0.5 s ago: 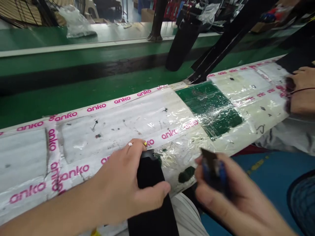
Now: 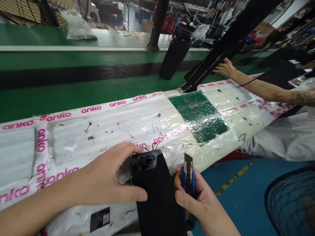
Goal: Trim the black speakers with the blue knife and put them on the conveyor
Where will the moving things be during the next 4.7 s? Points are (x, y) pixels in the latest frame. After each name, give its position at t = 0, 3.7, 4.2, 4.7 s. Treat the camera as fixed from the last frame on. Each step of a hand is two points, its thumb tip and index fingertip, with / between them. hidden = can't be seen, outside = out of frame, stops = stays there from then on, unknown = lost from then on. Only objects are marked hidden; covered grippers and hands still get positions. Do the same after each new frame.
blue utility knife: (188, 187) hidden (187, 183) (177, 182)
black speaker: (157, 195) (116, 181) (156, 196) (147, 191)
left hand: (146, 194)/(143, 157) (80, 225)/(90, 131) (142, 214)/(147, 151) (161, 208)/(163, 161)

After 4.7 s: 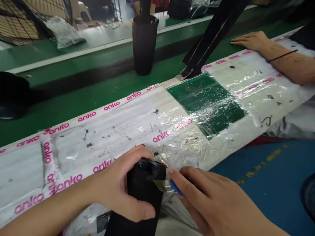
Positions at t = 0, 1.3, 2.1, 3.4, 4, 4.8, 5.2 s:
blue utility knife: (174, 187) (181, 194) (172, 188) (172, 183) (192, 211) (201, 202) (193, 201)
black speaker: (139, 200) (138, 209) (139, 207) (143, 204) (149, 208) (155, 211) (153, 199)
left hand: (154, 218)/(157, 166) (156, 205)/(152, 173) (156, 204)/(152, 174) (156, 198)/(152, 174) (159, 203)/(150, 157) (170, 219)/(148, 171) (154, 213)/(149, 160)
right hand: (188, 189)/(168, 175) (201, 196)/(180, 188) (194, 198)/(171, 185) (194, 201)/(178, 198) (167, 232)/(178, 194) (188, 209)/(182, 184) unknown

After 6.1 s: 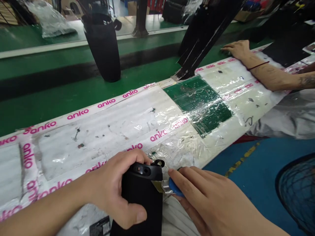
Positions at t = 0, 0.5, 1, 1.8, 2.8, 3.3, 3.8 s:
blue utility knife: (172, 187) (170, 185) (168, 174) (178, 178) (181, 193) (169, 186) (170, 184)
black speaker: (140, 200) (143, 199) (144, 210) (152, 206) (149, 202) (150, 199) (150, 198)
left hand: (143, 220)/(146, 172) (154, 234)/(148, 177) (154, 215)/(149, 177) outside/(146, 156) (161, 214)/(141, 177) (159, 211)/(142, 176) (156, 209)/(141, 179)
right hand: (183, 188)/(166, 176) (186, 186)/(168, 180) (203, 193)/(182, 192) (158, 192)/(164, 176) (184, 198)/(169, 181) (185, 194)/(165, 176) (200, 196)/(171, 179)

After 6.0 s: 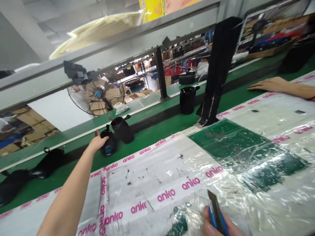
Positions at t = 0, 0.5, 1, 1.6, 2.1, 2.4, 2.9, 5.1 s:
blue utility knife: hidden hidden outside (213, 231) (213, 229) (211, 229) (212, 229) (214, 223)
black speaker: (123, 130) (126, 135) outside outside outside outside outside outside
left hand: (107, 129)/(104, 127) (131, 132)/(124, 124) outside/(181, 195) outside/(192, 204) outside/(188, 209) outside/(186, 211) outside/(186, 212) outside/(183, 213)

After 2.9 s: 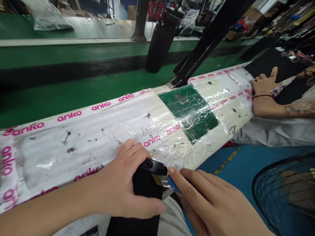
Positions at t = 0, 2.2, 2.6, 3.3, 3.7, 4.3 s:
blue utility knife: (171, 182) (170, 174) (176, 182) (190, 200) (185, 193) (179, 188)
black speaker: (142, 198) (142, 202) (140, 204) (160, 207) (143, 205) (144, 202)
left hand: (163, 209)/(148, 174) (161, 198)/(145, 176) (161, 197)/(142, 175) (163, 217)/(158, 171) (155, 218)/(150, 170) (158, 215)/(153, 169)
right hand: (190, 191)/(168, 172) (202, 192)/(187, 189) unknown

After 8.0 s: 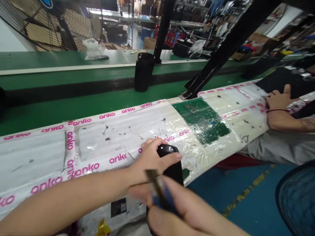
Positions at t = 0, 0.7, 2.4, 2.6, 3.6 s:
blue utility knife: (161, 195) (182, 184) hidden hidden (188, 170)
black speaker: (168, 174) (166, 173) (179, 180) (180, 179) (167, 173)
left hand: (181, 155)/(169, 151) (179, 153)/(168, 151) (191, 182)/(170, 152) (196, 182)/(171, 155) (178, 179)/(172, 156)
right hand: (140, 218)/(132, 195) (177, 181)/(154, 187) unknown

